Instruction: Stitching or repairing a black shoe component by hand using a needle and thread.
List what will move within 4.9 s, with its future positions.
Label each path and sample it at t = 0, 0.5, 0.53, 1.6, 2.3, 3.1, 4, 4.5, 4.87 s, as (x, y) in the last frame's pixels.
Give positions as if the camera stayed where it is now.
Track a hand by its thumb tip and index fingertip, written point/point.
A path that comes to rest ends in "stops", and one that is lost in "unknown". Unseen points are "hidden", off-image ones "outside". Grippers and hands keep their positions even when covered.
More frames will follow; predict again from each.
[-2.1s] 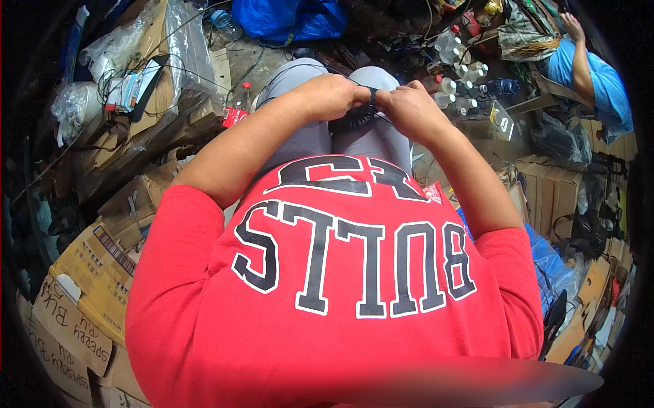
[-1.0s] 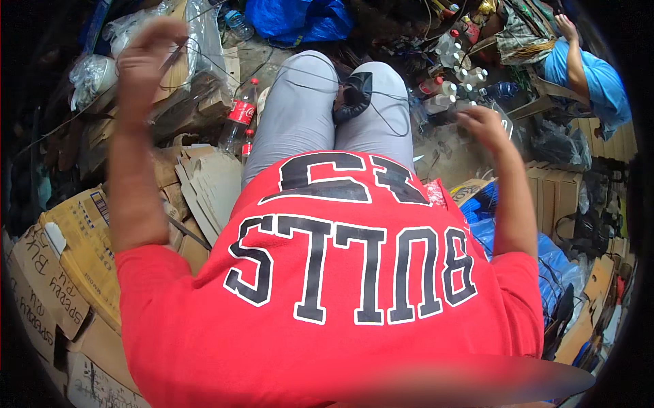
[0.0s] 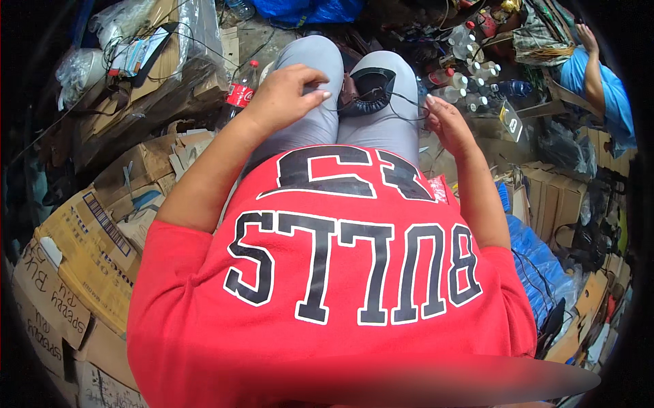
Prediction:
black thread: (405, 101) (390, 98) (390, 98) (401, 93) (398, 90) hidden (409, 83) (406, 91) (305, 57)
left hand: (326, 94)/(324, 79) (280, 80)/(267, 91) (280, 80)/(267, 91) (302, 57)/(313, 33) (383, 89)/(381, 86) (379, 99)/(389, 97) (347, 60)/(345, 62) (318, 19)/(325, 43) (358, 110)/(367, 95)
right hand: (428, 98)/(425, 110) (414, 100)/(422, 113) (415, 99)/(423, 113) (445, 93)/(438, 84) (404, 95)/(399, 88) (412, 105)/(400, 103) (451, 69)/(431, 70) (443, 94)/(427, 100) (393, 83)/(393, 71)

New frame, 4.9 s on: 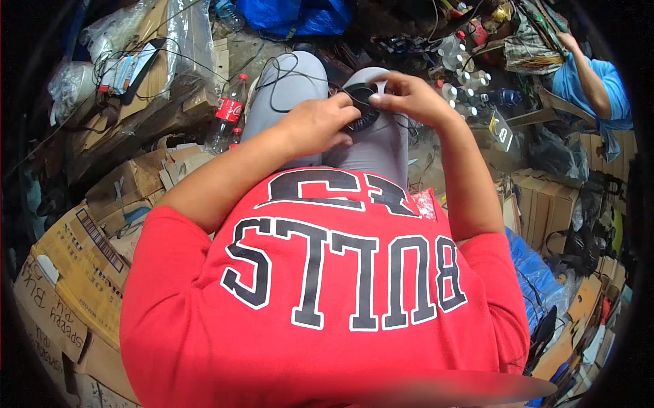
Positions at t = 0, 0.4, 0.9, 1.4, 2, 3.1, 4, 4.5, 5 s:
black thread: (291, 82) (291, 82) (389, 126) (386, 115) (385, 116) (286, 69) stops
left hand: (343, 129)/(352, 113) (348, 120)/(357, 104) (383, 115)/(378, 107) (367, 104)/(375, 103) (366, 103)/(378, 103) (370, 104)/(375, 100) (340, 104)/(344, 103) (341, 97)/(355, 98) (350, 101)/(362, 100)
right hand: (379, 99)/(379, 87) (392, 88)/(391, 97) (391, 135)/(404, 150) (400, 130)/(395, 117) (392, 125)/(387, 115) (392, 118)/(384, 111) (387, 125)/(381, 112) (399, 122)/(380, 109) (389, 121)/(376, 110)

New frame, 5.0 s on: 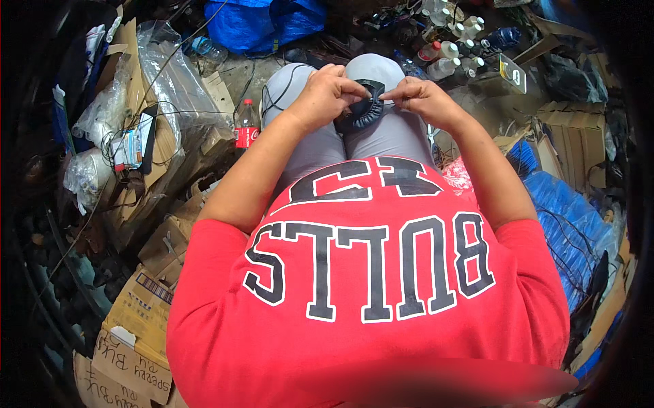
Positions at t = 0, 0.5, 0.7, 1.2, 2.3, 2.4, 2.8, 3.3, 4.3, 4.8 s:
black thread: (282, 92) (282, 92) (282, 92) (386, 104) (394, 100) (329, 93) (389, 121) (299, 102) (394, 97) (396, 99)
left hand: (354, 99)/(365, 95) (354, 102)/(358, 93) (365, 99)/(366, 92) (351, 96)/(350, 96) (295, 106)/(300, 104) (245, 113)/(245, 112) (326, 82)/(336, 103) (75, 150)/(71, 151) (340, 89)/(338, 70) (372, 93)/(370, 89)
right hand: (399, 106)/(382, 100) (388, 105)/(378, 94) (382, 99)/(379, 94) (396, 105)/(396, 99) (429, 96)/(425, 95) (449, 92)/(448, 93) (415, 40)/(401, 54) (558, 147)/(563, 147) (419, 81)/(408, 66) (421, 88)/(401, 75)

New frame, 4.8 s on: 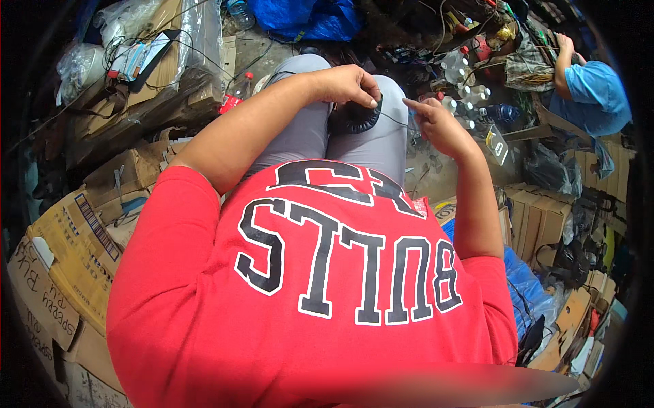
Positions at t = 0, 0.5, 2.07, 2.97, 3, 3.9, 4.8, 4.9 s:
black thread: (394, 120) (396, 123) (391, 125) hidden hidden (397, 113) (286, 91) (286, 91)
left hand: (374, 108)/(372, 105) (378, 110)/(377, 108) (377, 111)/(379, 110) (371, 117)/(383, 116) (371, 117)/(383, 116) (327, 32)/(328, 54) (350, 135)/(356, 122) (346, 130)/(355, 121)
right hand: (417, 122)/(404, 104) (417, 117)/(402, 96) (399, 124)/(398, 117) (395, 121)/(388, 118) (394, 121)/(387, 119) (448, 92)/(441, 110) (378, 112)/(385, 118) (382, 110)/(386, 120)

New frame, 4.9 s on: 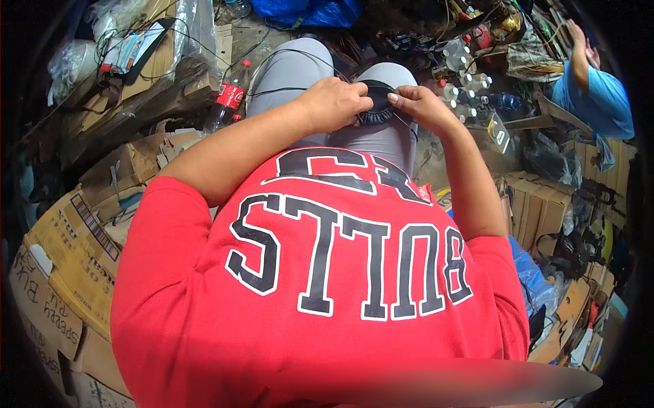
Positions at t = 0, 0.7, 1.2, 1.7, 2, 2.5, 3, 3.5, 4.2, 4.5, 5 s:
black thread: (289, 76) (391, 116) (397, 118) (390, 116) (387, 114) (394, 111) (350, 89) (294, 68) stops
metal sewing needle: hidden hidden (401, 118) (395, 116) (392, 111) (397, 108) (390, 104) (389, 113) (391, 108) (387, 108) (390, 100)
metal sewing needle: hidden hidden hidden hidden hidden hidden hidden (366, 88) (376, 100) stops
left hand: (351, 117)/(360, 108) (384, 99)/(386, 88) (380, 95)/(384, 95) (377, 96)/(384, 97) (382, 95)/(386, 97) (381, 100)/(391, 100) (374, 87)/(385, 81) (343, 86)/(357, 84) (360, 94)/(371, 92) (360, 92)/(373, 90) (369, 99)/(371, 92)
right hand: (388, 98)/(391, 108) (395, 122)/(407, 133) (417, 122)/(411, 108) (405, 115)/(399, 107) (402, 117)/(397, 107) (404, 115)/(396, 107) (390, 111)/(389, 103) (396, 122)/(390, 106) (398, 114)/(388, 104) (396, 119)/(385, 104) (387, 110)/(385, 100)

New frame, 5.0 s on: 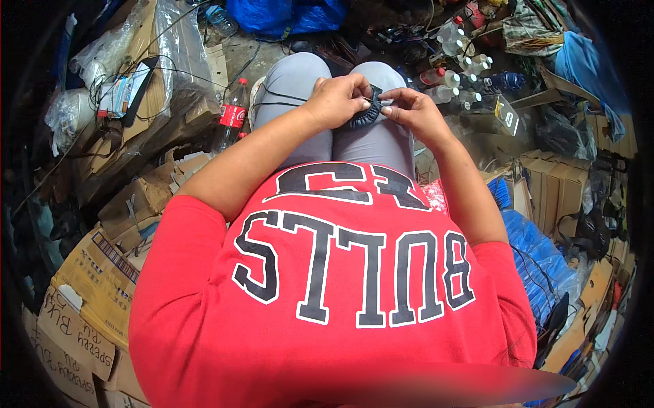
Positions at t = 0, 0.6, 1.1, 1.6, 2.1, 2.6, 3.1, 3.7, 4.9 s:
black leather shoe upper: (365, 109) (360, 108) (368, 111) (354, 110) (351, 105) (351, 105) (351, 105) (351, 105) (355, 114)
black thread: (281, 98) (387, 116) (406, 107) (377, 112) (366, 131) (300, 105) (383, 112) (390, 106) hidden
metal sewing needle: (384, 101) (393, 104) (422, 86) hidden hidden hidden hidden hidden hidden
left hand: (363, 103)/(364, 96) (349, 99)/(351, 96) (363, 100)/(365, 98) (336, 102)/(339, 103) (347, 49)/(353, 69) (49, 121)/(45, 117) (331, 101)/(333, 95) (336, 84)/(342, 65) (360, 108)/(373, 105)
right hand: (383, 112)/(379, 102) (394, 108)/(398, 108) (424, 87)/(427, 82) (401, 106)/(399, 106) (431, 40)/(417, 47) (534, 175)/(535, 171) (394, 119)/(391, 114) (408, 97)/(399, 85) (394, 110)/(378, 104)

